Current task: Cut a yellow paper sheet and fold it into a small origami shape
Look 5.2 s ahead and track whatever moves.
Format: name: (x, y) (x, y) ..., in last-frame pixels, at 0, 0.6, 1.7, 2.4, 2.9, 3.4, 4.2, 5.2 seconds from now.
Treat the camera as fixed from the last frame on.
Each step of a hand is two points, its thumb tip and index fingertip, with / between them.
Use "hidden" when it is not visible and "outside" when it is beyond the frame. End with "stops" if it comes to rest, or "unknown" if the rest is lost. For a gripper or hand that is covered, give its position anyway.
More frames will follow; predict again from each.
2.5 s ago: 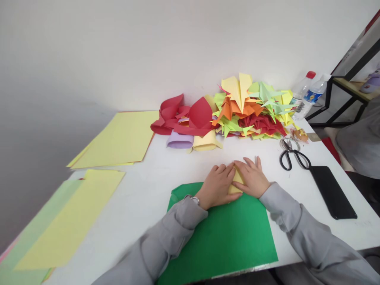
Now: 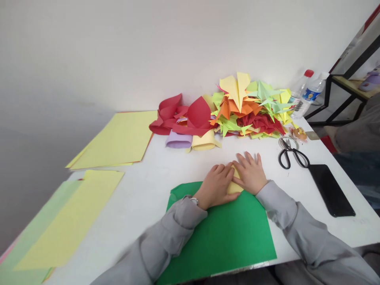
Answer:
small folded yellow paper square: (235, 180) (233, 181) (233, 181) (229, 183) (229, 182) (229, 182) (232, 183) (232, 190)
left hand: (240, 194)/(236, 173) (238, 193)/(235, 171) (236, 192)/(233, 174) (231, 191)/(229, 174) (222, 183)/(221, 179) (217, 180)/(216, 183) (230, 191)/(232, 183) (227, 184)/(229, 174)
right hand: (231, 177)/(233, 162) (230, 178)/(231, 163) (229, 177)/(230, 164) (227, 178)/(227, 166) (228, 178)/(227, 166) (228, 178)/(227, 166) (232, 175)/(228, 165) (235, 178)/(227, 168)

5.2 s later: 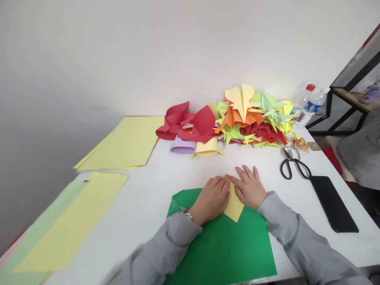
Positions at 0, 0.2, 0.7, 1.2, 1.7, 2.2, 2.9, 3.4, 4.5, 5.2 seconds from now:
small folded yellow paper square: (233, 199) (234, 199) (234, 200) (234, 199) (235, 199) (235, 198) (235, 198) (234, 199) (231, 211) (228, 221)
left hand: (228, 192)/(231, 182) (228, 191)/(231, 182) (229, 191)/(232, 182) (230, 191)/(233, 180) (230, 192)/(233, 180) (230, 192)/(232, 179) (230, 192)/(231, 179) (230, 192)/(230, 180) (227, 190)/(227, 179) (232, 192)/(230, 196)
right hand: (236, 187)/(229, 176) (234, 185)/(229, 176) (235, 186)/(234, 183) (233, 189)/(234, 183) (239, 185)/(239, 187) (246, 187)/(246, 192) (249, 188)/(250, 194) (234, 194)/(232, 181) (234, 190)/(233, 181) (233, 194)/(231, 198)

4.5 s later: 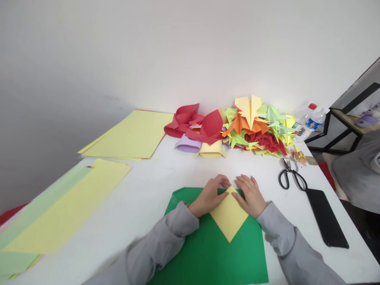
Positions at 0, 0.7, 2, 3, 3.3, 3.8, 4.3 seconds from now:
small folded yellow paper square: (230, 214) (228, 222) (227, 226) (226, 222) (226, 219) (228, 212) (225, 206)
left hand: (228, 192)/(229, 182) (234, 194)/(231, 198) (236, 195)/(228, 201) (236, 195)/(228, 198) (234, 191)/(226, 196) (229, 184)/(223, 192) (225, 180)/(221, 186)
right hand: (234, 194)/(234, 185) (234, 197)/(232, 200) (232, 200)/(236, 206) (230, 199)/(239, 207) (231, 202)/(244, 207) (236, 199)/(248, 203) (240, 196)/(251, 202)

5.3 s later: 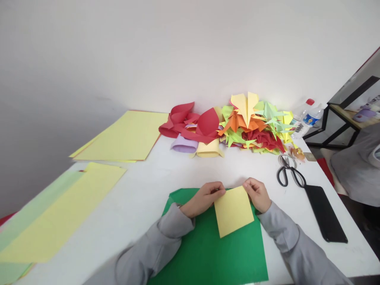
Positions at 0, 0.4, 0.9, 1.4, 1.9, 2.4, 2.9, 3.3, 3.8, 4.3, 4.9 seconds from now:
small folded yellow paper square: (233, 211) (240, 196) (236, 195) (234, 191) stops
left hand: (228, 190)/(221, 198) (221, 183)/(213, 191) (232, 220)/(229, 202) (225, 205)/(228, 193) (223, 199)/(226, 201) (222, 206)/(225, 212) (222, 213)/(229, 215) (225, 219)/(235, 216) stops
right hand: (243, 183)/(245, 192) (252, 175)/(252, 184) (245, 178)/(243, 175) (247, 187)/(243, 183) (248, 195)/(242, 195) (240, 198)/(240, 194) (240, 191)/(241, 187) (242, 187)/(240, 184) (240, 183)/(240, 181) stops

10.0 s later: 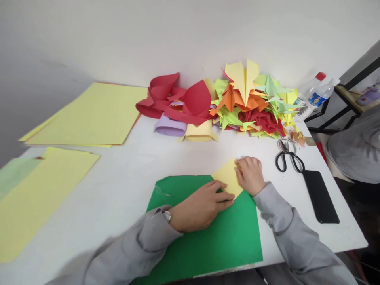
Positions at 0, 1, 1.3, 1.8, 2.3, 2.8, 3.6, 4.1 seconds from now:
left hand: (221, 208)/(235, 206) (222, 207)/(236, 205) (223, 206)/(237, 203) (225, 204)/(236, 199) stops
right hand: (237, 169)/(236, 164) (236, 168)/(236, 164) (236, 169)/(236, 164) (237, 169)/(236, 164) (236, 169)/(236, 165) (235, 181)/(236, 165) (237, 182)/(237, 163) (243, 170)/(241, 160)

